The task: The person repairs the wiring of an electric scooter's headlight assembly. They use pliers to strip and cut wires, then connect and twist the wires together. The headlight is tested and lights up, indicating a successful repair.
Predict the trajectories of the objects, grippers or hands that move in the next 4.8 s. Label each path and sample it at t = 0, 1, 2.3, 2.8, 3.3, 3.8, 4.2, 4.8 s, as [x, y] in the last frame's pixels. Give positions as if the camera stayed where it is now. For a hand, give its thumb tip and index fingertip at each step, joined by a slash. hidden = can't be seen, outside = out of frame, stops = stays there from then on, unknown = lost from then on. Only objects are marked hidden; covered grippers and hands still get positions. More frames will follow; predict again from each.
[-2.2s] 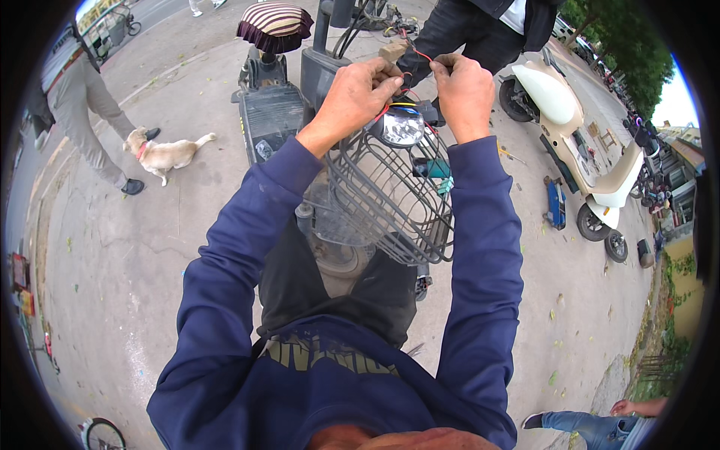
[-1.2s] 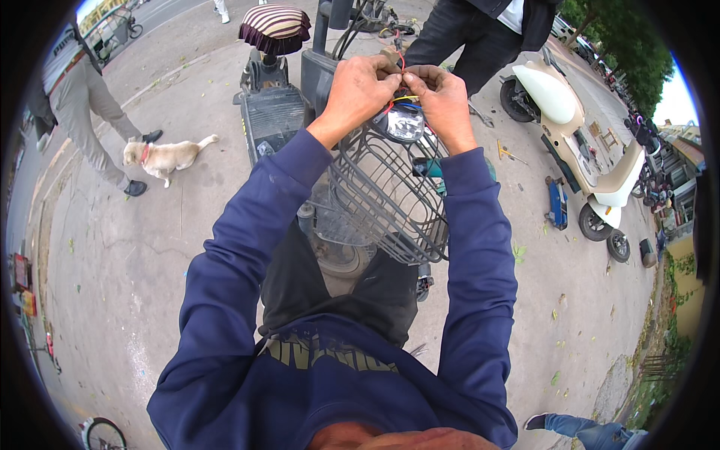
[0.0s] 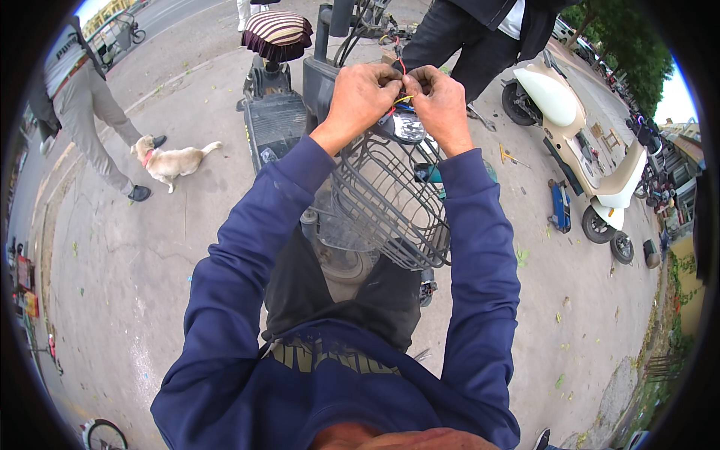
red and black scooter wire lead: [402, 65] [400, 76] stops
right hand: [406, 79]/[411, 78] [413, 74]/[411, 84] [414, 90]/[409, 80] [419, 85]/[413, 73] [410, 76]/[408, 86] [408, 85]/[408, 84] [418, 92]/[411, 76] [409, 84]/[410, 88]

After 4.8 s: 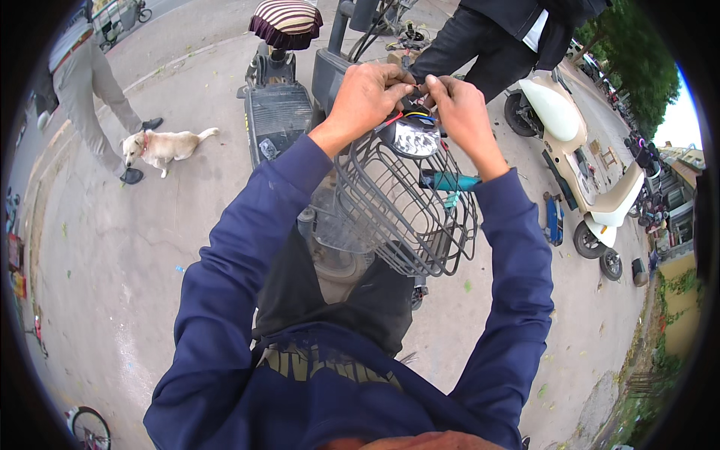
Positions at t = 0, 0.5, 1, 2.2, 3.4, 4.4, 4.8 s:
red and black scooter wire lead: [414, 82] [410, 79] [411, 77] [413, 73] [408, 73] [411, 67] [414, 67]
right hand: [425, 87]/[426, 91] [420, 91]/[424, 85] [431, 100]/[424, 88] [428, 92]/[427, 82] [418, 88]/[426, 86] [408, 82]/[414, 84] [412, 81]/[413, 83]

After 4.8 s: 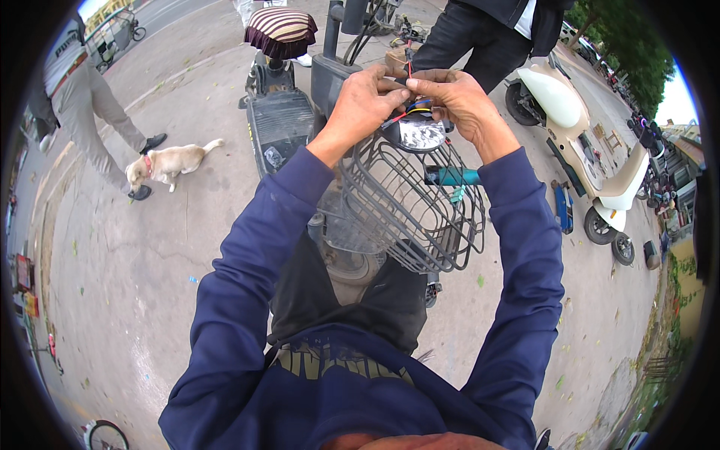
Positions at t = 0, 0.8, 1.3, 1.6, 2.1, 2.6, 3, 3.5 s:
black headlight unit with colored leads: [419, 132] [417, 131] [424, 131] [430, 135] [435, 138] [432, 138] [421, 134] [420, 135]
red and black scooter wire lead: [409, 66] [411, 67] [415, 64] [420, 65] [423, 61] [426, 66] [424, 73] [424, 73]
right hand: [408, 81]/[411, 83] [404, 77]/[407, 84] [418, 79]/[415, 90] [425, 81]/[428, 90] [435, 80]/[434, 88] [433, 79]/[433, 89] [439, 74]/[427, 86] [459, 90]/[438, 100]

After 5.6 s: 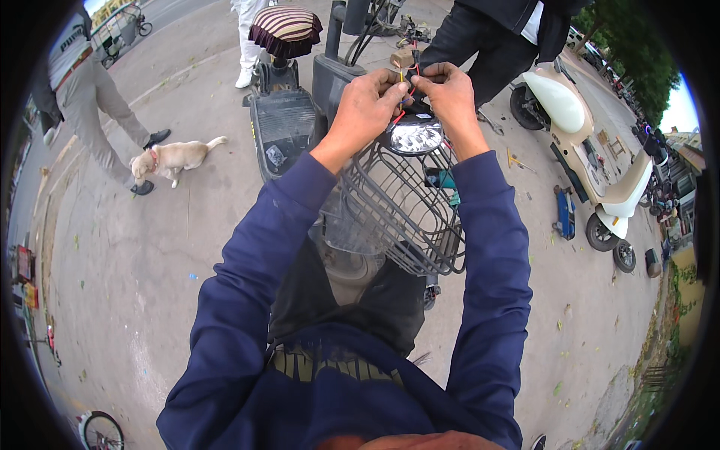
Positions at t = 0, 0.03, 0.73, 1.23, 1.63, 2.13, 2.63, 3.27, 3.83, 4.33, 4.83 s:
left hand: [404, 85]/[403, 87] [404, 85]/[403, 87] [403, 80]/[400, 77] [419, 87]/[413, 80] [428, 87]/[421, 79] [427, 85]/[421, 74] [428, 84]/[420, 74] [424, 80]/[422, 71] [420, 80]/[419, 73] stops
right hand: [413, 79]/[422, 76] [413, 78]/[421, 75] [413, 65]/[412, 59] [443, 78]/[448, 79] [437, 80]/[434, 81] [433, 82]/[430, 81] [430, 81]/[430, 74] [430, 74]/[433, 82] [442, 88]/[434, 75] [441, 76]/[438, 66] [434, 64]/[431, 85]

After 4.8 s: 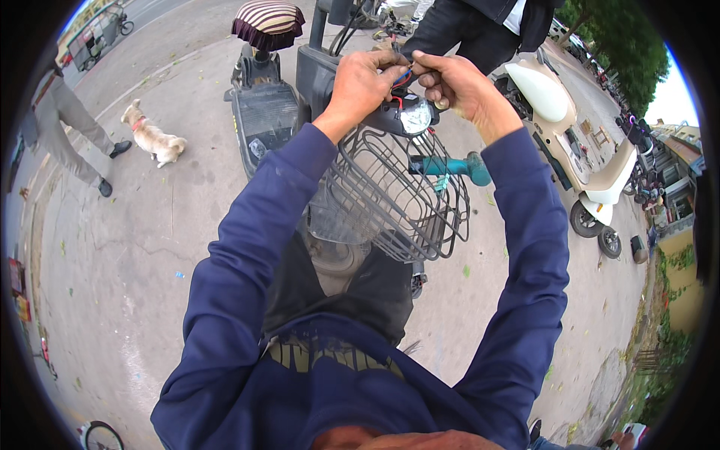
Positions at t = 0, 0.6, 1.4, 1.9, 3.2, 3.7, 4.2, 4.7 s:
black headlight unit with colored leads: [407, 115] [407, 114] [406, 115] [405, 114] [398, 110] [402, 113] [397, 113] [380, 90]
left hand: [403, 68]/[404, 62] [403, 69]/[404, 63] [402, 69]/[403, 63] [400, 68]/[402, 62] [393, 66]/[395, 62] [396, 70]/[394, 54] [373, 84]/[375, 73] [380, 116]/[371, 69]
right hand: [419, 51]/[415, 72] [415, 66]/[412, 67] [409, 64]/[417, 70] [426, 70]/[421, 61] [413, 67]/[410, 57] [426, 67]/[430, 69] [423, 100]/[409, 107] [420, 82]/[405, 90]

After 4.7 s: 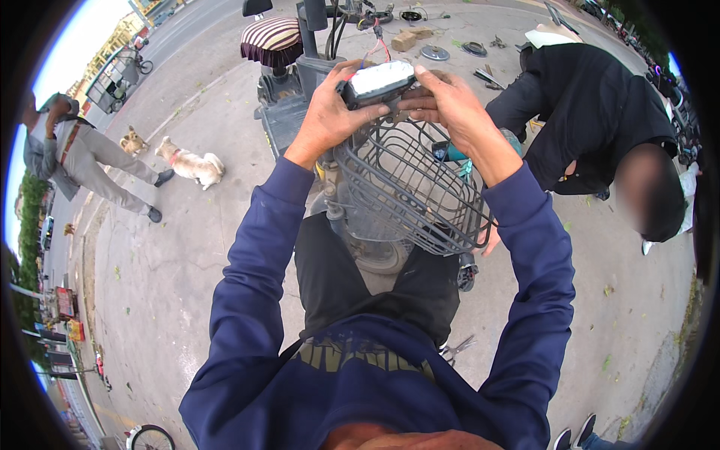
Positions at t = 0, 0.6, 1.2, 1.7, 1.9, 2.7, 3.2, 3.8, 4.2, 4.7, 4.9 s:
black headlight unit with colored leads: [381, 84] [365, 59] [369, 65] [370, 66] [369, 67] [387, 106] [386, 104] [404, 111] stops
left hand: [386, 111]/[367, 66] [338, 26]/[354, 21] [348, 31]/[365, 30] [350, 31]/[366, 31] [349, 33]/[365, 32] [380, 132]/[377, 86] [363, 67]/[373, 63] [394, 66]/[387, 63] [390, 71]/[384, 65] stops
right hand: [419, 67]/[410, 78] [417, 97]/[415, 101] [418, 115]/[420, 103] [430, 115]/[425, 97] [418, 118]/[422, 98] [423, 80]/[425, 72] [390, 61]/[390, 57] [391, 50]/[403, 53] [403, 61]/[405, 50] [392, 51]/[404, 57] [396, 59]/[407, 60]

